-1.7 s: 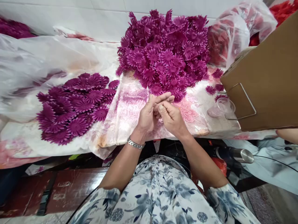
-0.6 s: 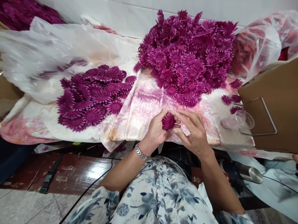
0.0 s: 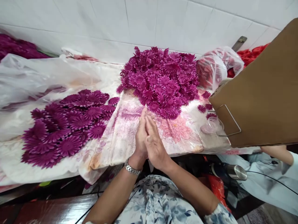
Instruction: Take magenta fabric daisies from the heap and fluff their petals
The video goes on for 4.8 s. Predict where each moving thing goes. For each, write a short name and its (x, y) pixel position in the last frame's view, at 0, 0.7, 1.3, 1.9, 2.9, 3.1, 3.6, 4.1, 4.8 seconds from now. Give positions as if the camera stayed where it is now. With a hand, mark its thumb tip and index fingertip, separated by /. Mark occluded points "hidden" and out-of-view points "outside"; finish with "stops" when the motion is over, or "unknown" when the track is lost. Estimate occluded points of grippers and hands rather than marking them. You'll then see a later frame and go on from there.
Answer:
small stack of magenta fabric daisies: (148, 136) (144, 135) (148, 134) (149, 140) (147, 139) (145, 137) (148, 141) (144, 142) (147, 143)
magenta fabric daisy: hidden hidden hidden hidden (164, 118) (159, 123) stops
left hand: (147, 119)/(154, 112) (140, 123)/(145, 115) (144, 131)/(150, 126) (151, 139)/(152, 130) (147, 138)/(151, 131) (146, 136)/(149, 131) (148, 138)/(152, 131) (144, 140)/(148, 133) (147, 143)/(152, 138)
right hand: (148, 131)/(147, 112) (143, 137)/(143, 126) (150, 136)/(149, 133) (154, 136)/(151, 138) (166, 121)/(164, 117) (156, 130)/(155, 123) (150, 136)/(150, 139) (164, 118)/(163, 116) (152, 136)/(149, 139)

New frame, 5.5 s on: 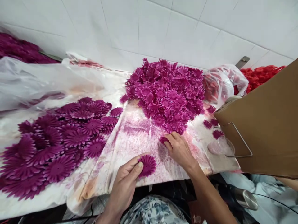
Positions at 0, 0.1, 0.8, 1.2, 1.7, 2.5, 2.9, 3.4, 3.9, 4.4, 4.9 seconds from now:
small stack of magenta fabric daisies: (147, 166) (145, 165) (146, 161) (156, 159) (158, 165) (156, 160) (155, 158) (158, 160) (154, 159) (155, 159) (151, 163)
magenta fabric daisy: (164, 140) (164, 140) (180, 99) hidden hidden hidden hidden hidden hidden hidden hidden
left hand: (145, 161)/(147, 154) (145, 161)/(147, 154) (144, 156)/(144, 156) (154, 153)/(156, 157) (159, 162)/(161, 164) (159, 159)/(160, 166) (155, 159)/(158, 164) (162, 162)/(160, 162) (155, 157)/(154, 158) (160, 161)/(158, 168) (153, 161)/(155, 163)
right hand: (167, 141)/(164, 139) (168, 141)/(164, 140) (180, 102)/(178, 96) (156, 161)/(156, 155) (162, 158)/(159, 159) (158, 161)/(157, 160) (156, 161)/(156, 155) (161, 156)/(158, 160) (185, 114)/(181, 112) (158, 159)/(157, 162) (165, 144)/(164, 141)

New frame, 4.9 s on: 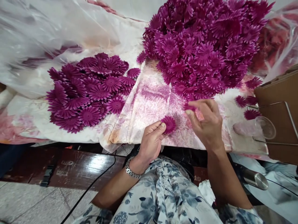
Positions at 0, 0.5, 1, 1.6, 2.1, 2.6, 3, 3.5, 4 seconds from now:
left hand: (171, 123)/(172, 127) (172, 127)/(169, 136) (171, 125)/(172, 130) (168, 122)/(169, 126) (169, 125)/(167, 135) (169, 126)/(169, 133) (166, 125)/(169, 129) (170, 126)/(166, 137) (168, 127)/(166, 139)
right hand: (185, 111)/(185, 107) (177, 120)/(177, 124) (171, 126)/(172, 127) (188, 108)/(187, 102) (190, 107)/(188, 110) (167, 126)/(168, 129) (194, 101)/(190, 104) (168, 126)/(166, 129) (166, 129)/(167, 128)

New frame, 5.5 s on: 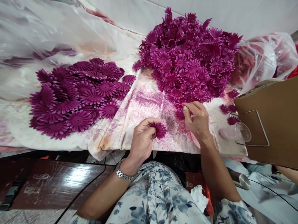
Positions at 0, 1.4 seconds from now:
small stack of magenta fabric daisies: (159, 131) (195, 126)
left hand: (157, 130)/(160, 124) (195, 126)/(196, 122)
right hand: (185, 107)/(181, 105) (199, 126)/(193, 126)

